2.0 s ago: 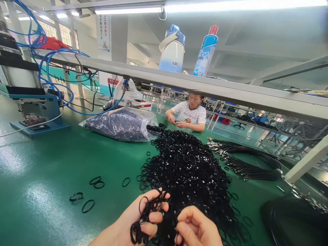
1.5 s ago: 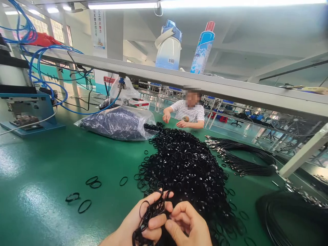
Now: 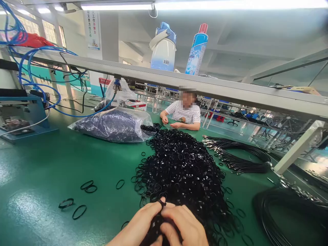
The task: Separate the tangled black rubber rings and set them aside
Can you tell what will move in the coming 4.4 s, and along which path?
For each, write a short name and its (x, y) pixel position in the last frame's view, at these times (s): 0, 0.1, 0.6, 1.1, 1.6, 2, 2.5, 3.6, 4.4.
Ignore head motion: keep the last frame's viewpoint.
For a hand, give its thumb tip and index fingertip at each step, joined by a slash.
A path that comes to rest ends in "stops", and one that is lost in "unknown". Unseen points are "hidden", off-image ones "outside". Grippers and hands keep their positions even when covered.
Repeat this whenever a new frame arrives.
bunch of tangled black rubber rings: (156, 224) (162, 225) (155, 220) (166, 220) (161, 213) (154, 212) (153, 214) (158, 211) (157, 215)
black rubber ring: hidden (173, 221) (187, 208) (176, 215) hidden hidden hidden hidden hidden
left hand: (169, 195)/(172, 214) (171, 198)/(174, 213) (172, 202)/(169, 220) (179, 208)/(173, 216) (172, 199)/(170, 212) (168, 194)/(165, 210) (164, 192)/(167, 202) (171, 200)/(166, 212) (167, 201)/(170, 212)

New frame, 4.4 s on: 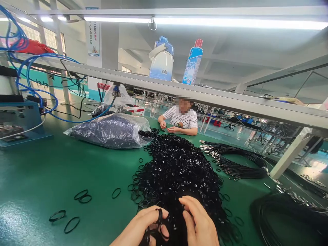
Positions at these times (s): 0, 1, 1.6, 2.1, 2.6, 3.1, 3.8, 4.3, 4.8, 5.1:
bunch of tangled black rubber rings: (155, 226) (162, 228) (151, 234) (150, 240) outside (161, 225) (161, 221) (141, 232) (156, 227) (155, 220)
left hand: (165, 211)/(168, 222) (167, 206)/(175, 212) (158, 194)/(164, 200) (159, 196)/(169, 208) (169, 204)/(177, 215) (167, 208)/(164, 225) (172, 212)/(164, 222) (157, 196)/(158, 203) (158, 199)/(166, 201) (165, 214)/(168, 211)
right hand: (187, 209)/(179, 204) (176, 219)/(168, 211) (166, 224)/(164, 211) (162, 232)/(160, 231) (162, 238)/(158, 241) (176, 217)/(175, 225) (181, 211)/(179, 221) (190, 204)/(188, 209) unknown

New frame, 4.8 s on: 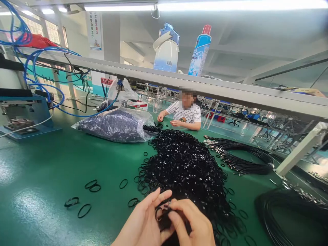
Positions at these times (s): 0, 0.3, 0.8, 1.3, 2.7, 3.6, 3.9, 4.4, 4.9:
bunch of tangled black rubber rings: (163, 215) (162, 210) (169, 211) (167, 206) (164, 204) (170, 212) stops
black rubber ring: hidden hidden (171, 199) (185, 212) hidden hidden hidden hidden hidden
left hand: (164, 190)/(171, 192) (171, 204)/(174, 201) (166, 192)/(176, 193) (173, 205)/(173, 196) (169, 203)/(174, 206) (177, 210)/(173, 216) (178, 210)/(173, 216) (174, 209)/(175, 209) (172, 211)/(175, 216)

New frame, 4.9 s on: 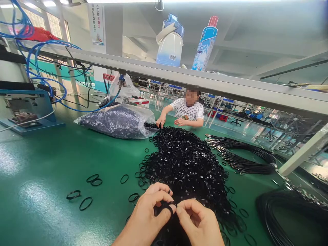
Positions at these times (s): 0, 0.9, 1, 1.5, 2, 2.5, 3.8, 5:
bunch of tangled black rubber rings: (169, 208) (169, 204) (168, 204) (159, 200) (161, 201) (163, 197) (167, 202) (160, 194)
black rubber ring: hidden hidden hidden hidden hidden (190, 206) (180, 201) (181, 210)
left hand: (172, 207)/(175, 212) (173, 204)/(169, 208) (172, 201)/(167, 206) (155, 202)/(169, 199) (162, 198)/(173, 196) (170, 195)/(170, 205) (165, 201)/(168, 208) (160, 191)/(168, 190)
right hand: (178, 206)/(176, 216) (185, 204)/(183, 212) (187, 203)/(185, 211) (194, 216)/(182, 213) (177, 221)/(175, 220) (190, 200)/(188, 200) (186, 205)/(191, 212) (178, 213)/(175, 207)

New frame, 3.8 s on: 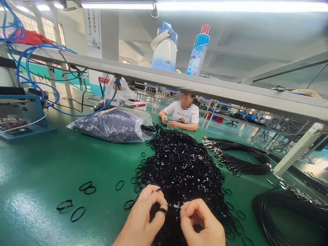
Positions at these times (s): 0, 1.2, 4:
bunch of tangled black rubber rings: (164, 209) (156, 201) hidden
black rubber ring: (177, 207) (178, 216) hidden
left hand: (161, 208)/(165, 215) (157, 197)/(165, 196) (162, 190)/(155, 207)
right hand: (184, 211)/(188, 218) (175, 220)/(172, 213) (202, 191)/(203, 194)

